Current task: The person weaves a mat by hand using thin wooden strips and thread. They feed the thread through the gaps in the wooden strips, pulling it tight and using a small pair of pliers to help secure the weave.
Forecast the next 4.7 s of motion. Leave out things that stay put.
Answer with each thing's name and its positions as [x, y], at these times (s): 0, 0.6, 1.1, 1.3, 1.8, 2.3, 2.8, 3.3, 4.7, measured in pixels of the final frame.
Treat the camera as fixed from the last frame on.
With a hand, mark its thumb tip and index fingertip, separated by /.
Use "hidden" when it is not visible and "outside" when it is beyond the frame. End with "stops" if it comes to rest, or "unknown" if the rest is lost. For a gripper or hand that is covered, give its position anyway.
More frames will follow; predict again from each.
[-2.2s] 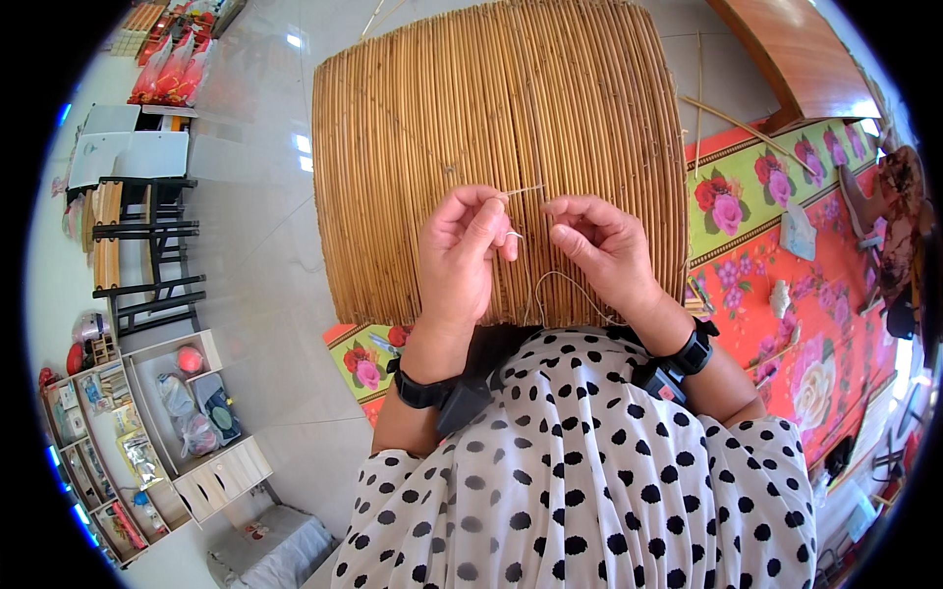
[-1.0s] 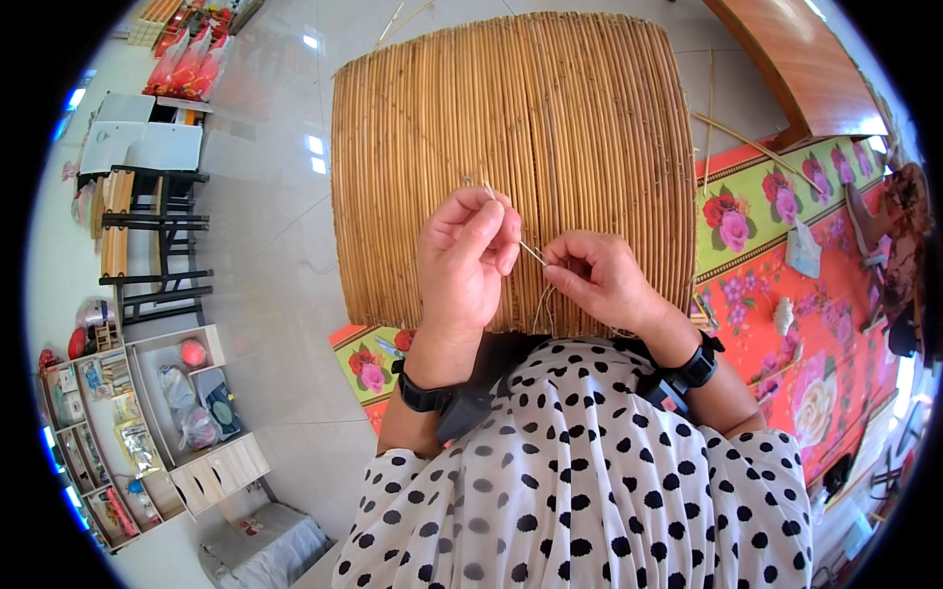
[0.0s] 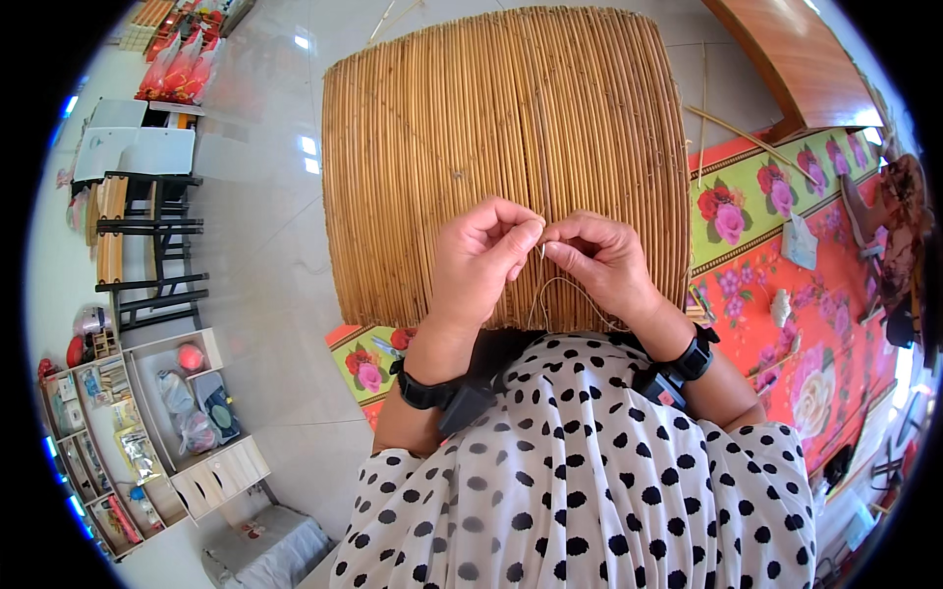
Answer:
metal sewing needle: [542, 247] [552, 273] [560, 275] [561, 278] [566, 292] [558, 294] [556, 289] [563, 292] [536, 232]
left hand: [533, 224]/[534, 228] [544, 235]/[546, 243] [558, 240]/[560, 250] [558, 240]/[560, 250] [560, 244]/[556, 250] [550, 249]/[548, 253] [542, 243]/[540, 247] [552, 252]/[549, 255] [535, 238]/[524, 239]
right hand: [546, 251]/[543, 241] [562, 242]/[549, 216] [564, 242]/[563, 241] [567, 241]/[567, 241] [564, 237]/[568, 236] [570, 231]/[572, 236] [561, 244]/[554, 213] [561, 240]/[556, 239] [546, 251]/[554, 251]

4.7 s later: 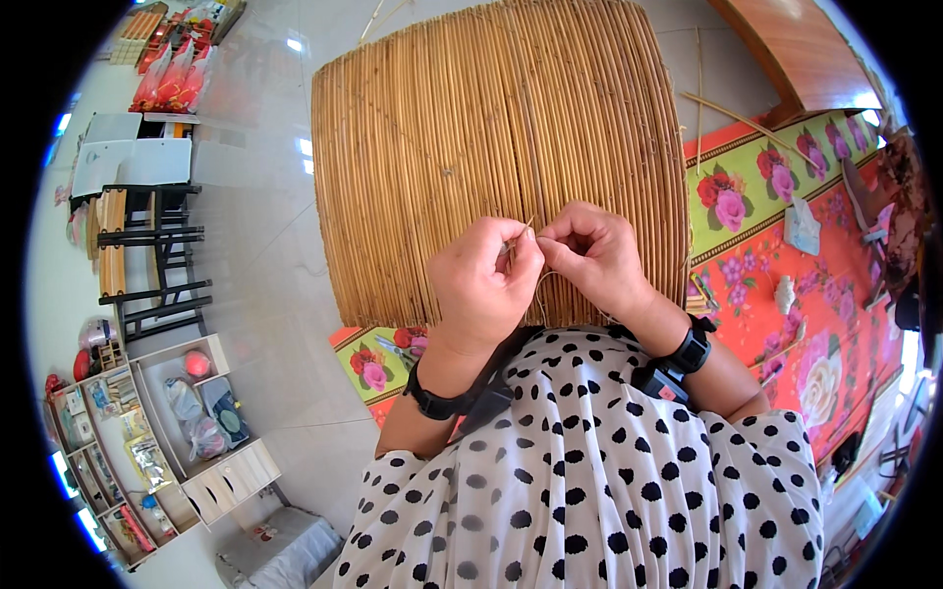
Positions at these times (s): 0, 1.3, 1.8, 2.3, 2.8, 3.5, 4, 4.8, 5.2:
white thread: [548, 274] [544, 237] [546, 236] [548, 277] [548, 277] [558, 276] stops
left hand: [528, 234]/[517, 235] [533, 232]/[526, 239] [538, 234]/[528, 241] [546, 547]/[552, 539] outside [542, 233]/[531, 240] stops

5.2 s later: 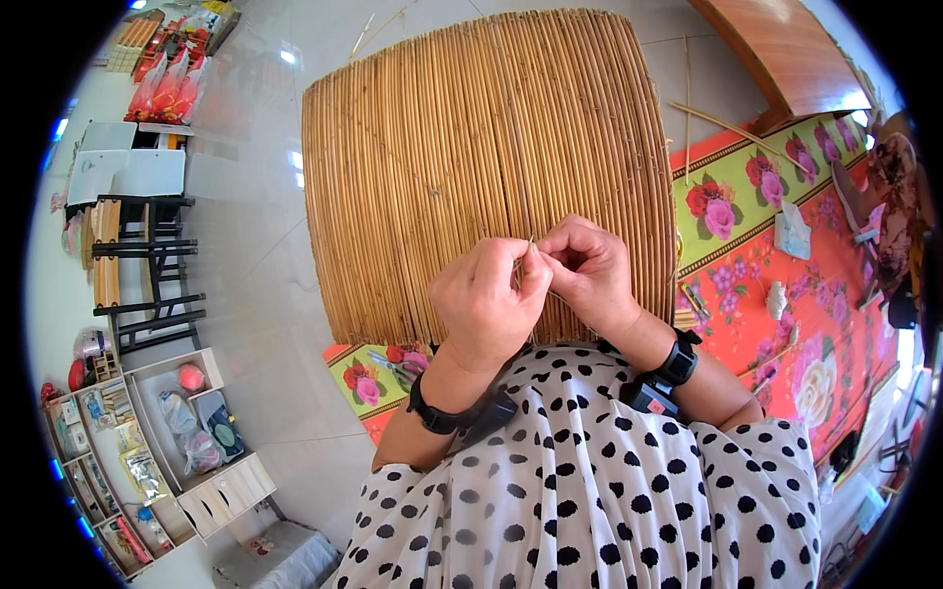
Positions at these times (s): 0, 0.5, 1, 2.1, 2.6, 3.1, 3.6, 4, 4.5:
metal sewing needle: [532, 240] [533, 238] [532, 238] [528, 258] [537, 268] [537, 258] stops
left hand: [534, 252]/[520, 258] [535, 250]/[521, 254] [534, 249]/[524, 248] [526, 263]/[527, 268] [537, 274]/[537, 280] [541, 268]/[535, 273] stops
right hand: [531, 256]/[539, 256] [532, 257]/[540, 257] [531, 257]/[542, 259] [537, 261]/[532, 247] [543, 254]/[542, 257] [542, 245]/[540, 249] [544, 242]/[540, 248] [545, 249]/[541, 252] [542, 256]/[542, 257]

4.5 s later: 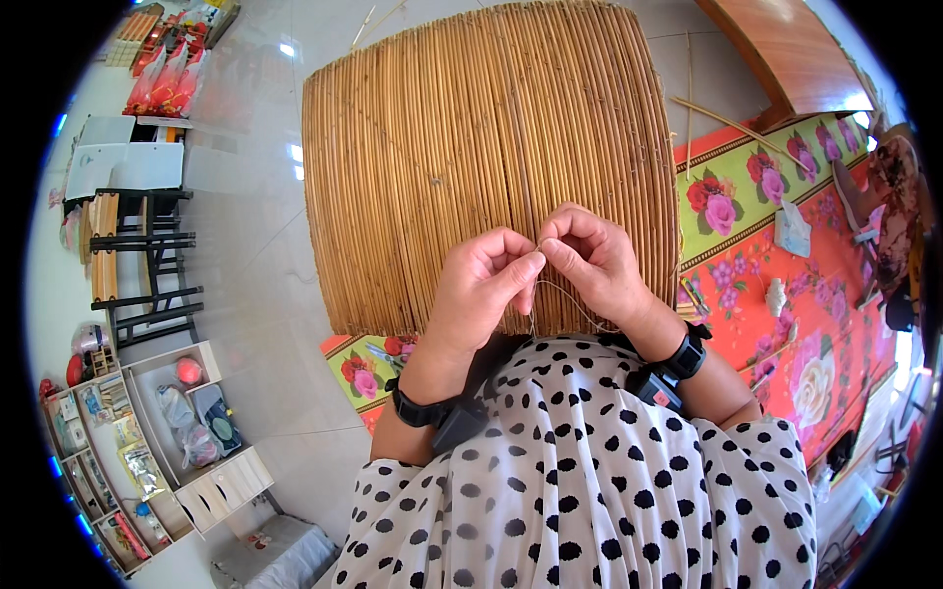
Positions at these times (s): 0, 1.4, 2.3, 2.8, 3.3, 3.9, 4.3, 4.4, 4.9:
metal sewing needle: [538, 249] [527, 221] [536, 222] [552, 214] [521, 221] [540, 201] [402, 192] hidden hidden
left hand: [538, 255]/[538, 264] [523, 238]/[527, 240] [529, 245]/[531, 244] [527, 250]/[536, 251] [504, 238]/[509, 239] [512, 220]/[523, 217] [412, 193]/[414, 182] [438, 206]/[436, 185] [516, 247]/[517, 241]
right hand: [544, 246]/[544, 247] [533, 263]/[535, 250] [542, 238]/[540, 233] [552, 227]/[551, 226] [558, 224]/[557, 222] [540, 254]/[533, 250] stops

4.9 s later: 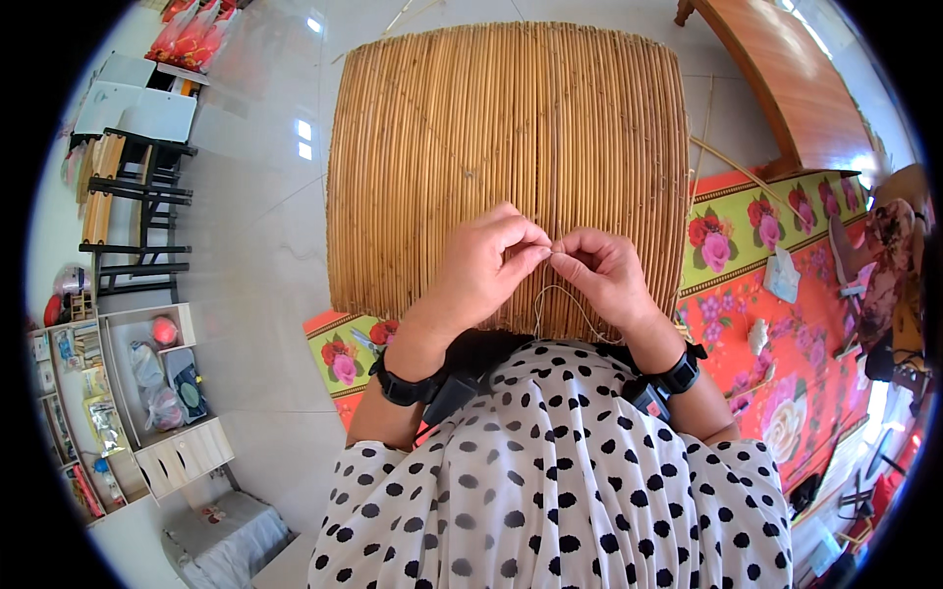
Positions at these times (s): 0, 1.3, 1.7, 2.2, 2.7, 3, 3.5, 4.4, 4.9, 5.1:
left hand: [537, 249]/[539, 244] [507, 172]/[507, 175] [512, 172]/[510, 174] [502, 171]/[498, 166] [532, 261]/[539, 260] [544, 241]/[545, 245] [539, 229]/[553, 230] [546, 238]/[550, 238] [541, 235]/[545, 235] [539, 238]/[543, 240]
right hand: [554, 257]/[552, 258] [543, 260]/[544, 260] [544, 260]/[544, 260] [536, 256]/[533, 253] [552, 249]/[547, 249] [553, 252]/[550, 252] [545, 264]/[545, 262] [709, 299]/[705, 305] [665, 318]/[662, 323] [664, 318]/[661, 323]

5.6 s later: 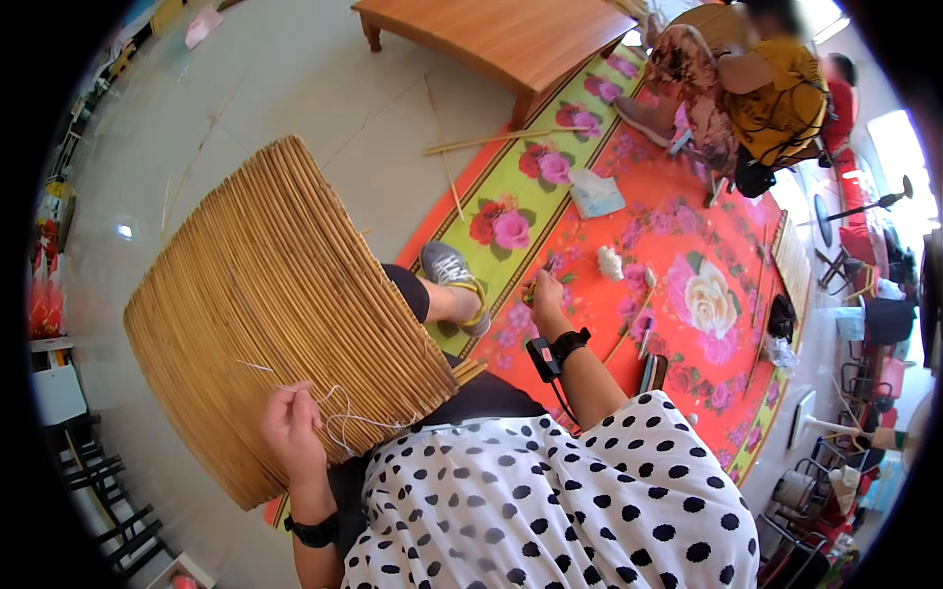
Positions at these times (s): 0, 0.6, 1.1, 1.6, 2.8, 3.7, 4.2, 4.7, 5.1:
small green and yellow thread snips: [530, 292] [250, 410] [206, 460] [202, 453] [207, 476] [208, 471] [204, 476] [213, 472] [224, 431]
left hand: [298, 390]/[307, 387] [308, 387]/[314, 382] [330, 386]/[329, 383] [328, 387]/[327, 380] [307, 393]/[308, 383] [320, 392]/[321, 386] stops
right hand: [538, 269]/[534, 273] [343, 359]/[344, 346] [323, 382]/[323, 372] [324, 371]/[331, 374] [344, 402]/[352, 388] [342, 398]/[353, 390] [351, 395]/[373, 394] [346, 403]/[368, 402] [374, 324]/[386, 353]

